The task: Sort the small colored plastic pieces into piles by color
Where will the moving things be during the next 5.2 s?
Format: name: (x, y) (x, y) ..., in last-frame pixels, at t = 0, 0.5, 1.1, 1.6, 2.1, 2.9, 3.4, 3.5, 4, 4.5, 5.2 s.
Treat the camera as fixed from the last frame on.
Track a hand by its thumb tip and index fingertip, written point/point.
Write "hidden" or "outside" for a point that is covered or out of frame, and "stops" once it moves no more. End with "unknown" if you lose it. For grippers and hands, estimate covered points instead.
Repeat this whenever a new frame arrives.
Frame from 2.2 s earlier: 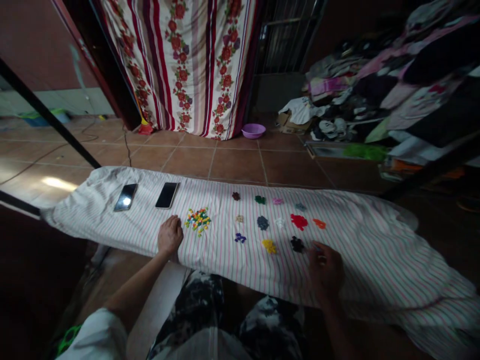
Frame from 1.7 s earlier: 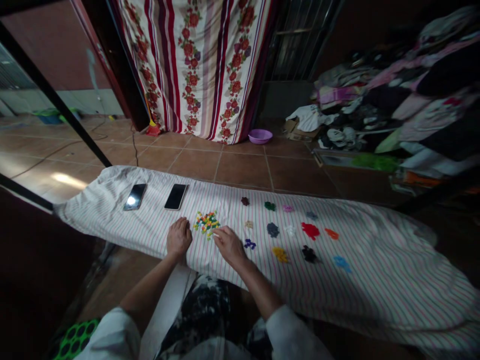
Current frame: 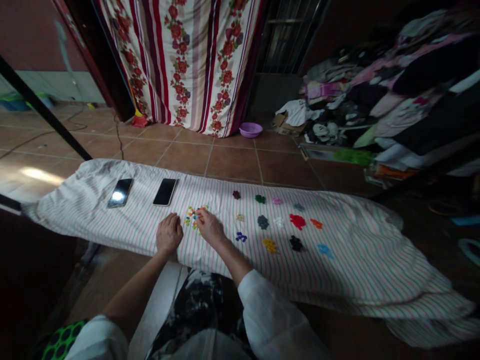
small light blue plastic piece: (197, 213) (216, 216) (273, 224) (327, 251) (323, 249) hidden hidden hidden hidden hidden hidden
right hand: (199, 219)/(195, 216) (218, 221)/(213, 218) (274, 228)/(270, 223) (325, 254)/(321, 250) (329, 255)/(323, 248) (262, 233)/(256, 227) (208, 224)/(201, 221) (207, 223)/(200, 220) (203, 220)/(198, 221) (201, 218)/(198, 219) (218, 220)/(216, 219)

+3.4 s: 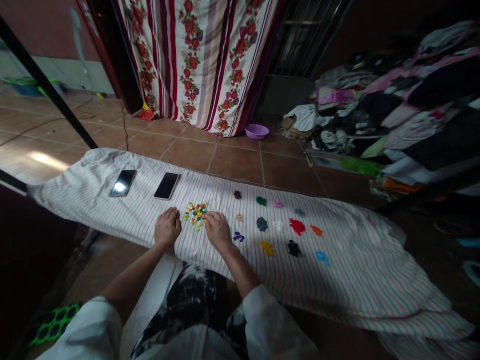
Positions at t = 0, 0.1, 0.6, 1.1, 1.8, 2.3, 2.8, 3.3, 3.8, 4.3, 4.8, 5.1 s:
small orange plastic piece: hidden hidden hidden hidden (217, 214) (236, 219) (260, 228) (309, 235) (321, 233) (323, 233) (314, 229) (319, 231)
right hand: (207, 221)/(200, 218) (206, 220)/(199, 217) (202, 216)/(197, 217) (200, 215)/(198, 215) (217, 218)/(215, 217) (236, 224)/(233, 221) (262, 232)/(257, 228) (311, 240)/(306, 235) (327, 238)/(320, 232) (328, 236)/(320, 231) (313, 229)/(307, 227) (317, 230)/(310, 229)

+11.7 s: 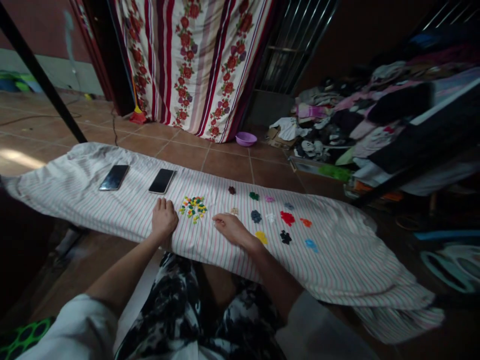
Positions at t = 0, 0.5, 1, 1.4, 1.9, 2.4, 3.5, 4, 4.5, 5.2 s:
small orange plastic piece: hidden hidden hidden hidden (196, 199) (216, 202) (304, 221) (311, 225) (309, 224) hidden
right hand: (217, 224)/(210, 222) (189, 204)/(186, 206) (187, 202)/(185, 204) (187, 200)/(186, 201) (198, 202)/(195, 201) (219, 205)/(214, 203) (309, 227)/(304, 223) stops

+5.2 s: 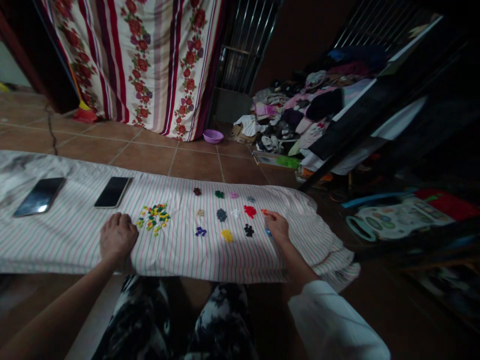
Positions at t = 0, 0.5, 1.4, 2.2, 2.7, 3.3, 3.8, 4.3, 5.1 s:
small orange plastic piece: hidden hidden hidden (152, 209) (157, 209) (170, 213) (213, 209) (262, 213) (271, 215)
right hand: (268, 217)/(264, 214) (210, 210)/(204, 207) (157, 212)/(150, 212) (152, 212)/(151, 213) (158, 212)/(155, 212) (170, 215)/(168, 214) (213, 213)/(210, 209) (264, 215)/(260, 212) (274, 218)/(271, 216)

